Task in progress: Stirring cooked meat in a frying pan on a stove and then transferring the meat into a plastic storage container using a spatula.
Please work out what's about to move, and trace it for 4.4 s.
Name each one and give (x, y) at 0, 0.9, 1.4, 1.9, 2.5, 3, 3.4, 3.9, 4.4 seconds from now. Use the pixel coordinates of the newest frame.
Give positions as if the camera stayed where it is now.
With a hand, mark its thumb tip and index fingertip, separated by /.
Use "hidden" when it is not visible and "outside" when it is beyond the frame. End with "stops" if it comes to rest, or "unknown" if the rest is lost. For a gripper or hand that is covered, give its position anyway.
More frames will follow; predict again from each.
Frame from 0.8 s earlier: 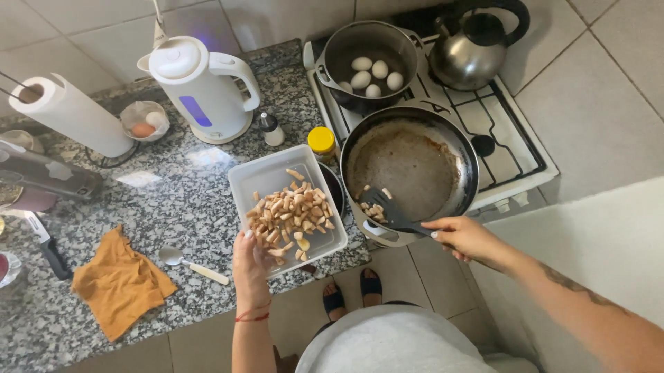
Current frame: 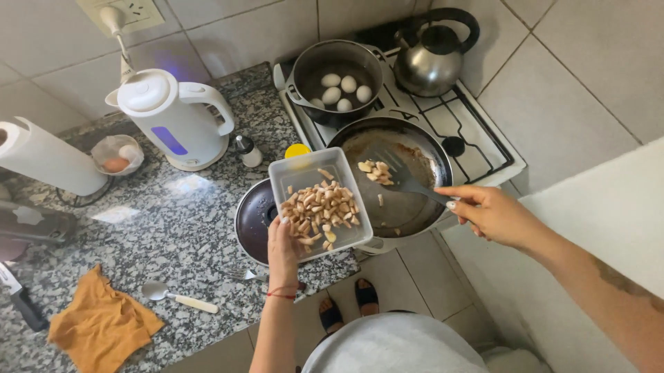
clear plastic storage container: (320, 203) (295, 226) (280, 238) (284, 235) (281, 242) (273, 247) (280, 240) (282, 230) (329, 205)
black slotted spatula: (425, 192) (432, 174) (431, 218) (455, 213) (452, 192) (439, 197) (414, 226) (402, 226) (397, 194)
cooked meat pieces: (320, 210) (304, 230) (288, 243) (293, 240) (290, 248) (281, 253) (288, 246) (289, 236) (334, 216)
left hand: (284, 220)/(287, 213) (260, 243)/(273, 231) (244, 261)/(253, 243) (247, 259)/(257, 240) (244, 268)/(252, 249) (235, 273)/(243, 253) (241, 266)/(250, 247) (248, 254)/(258, 241) (298, 220)/(302, 210)
right hand: (453, 208)/(440, 194) (452, 182)/(428, 167) (451, 218)/(425, 208) (475, 216)/(449, 201) (471, 180)/(448, 193) (453, 198)/(437, 196) (430, 224)/(414, 224) (415, 226)/(400, 221) (435, 211)/(405, 196)

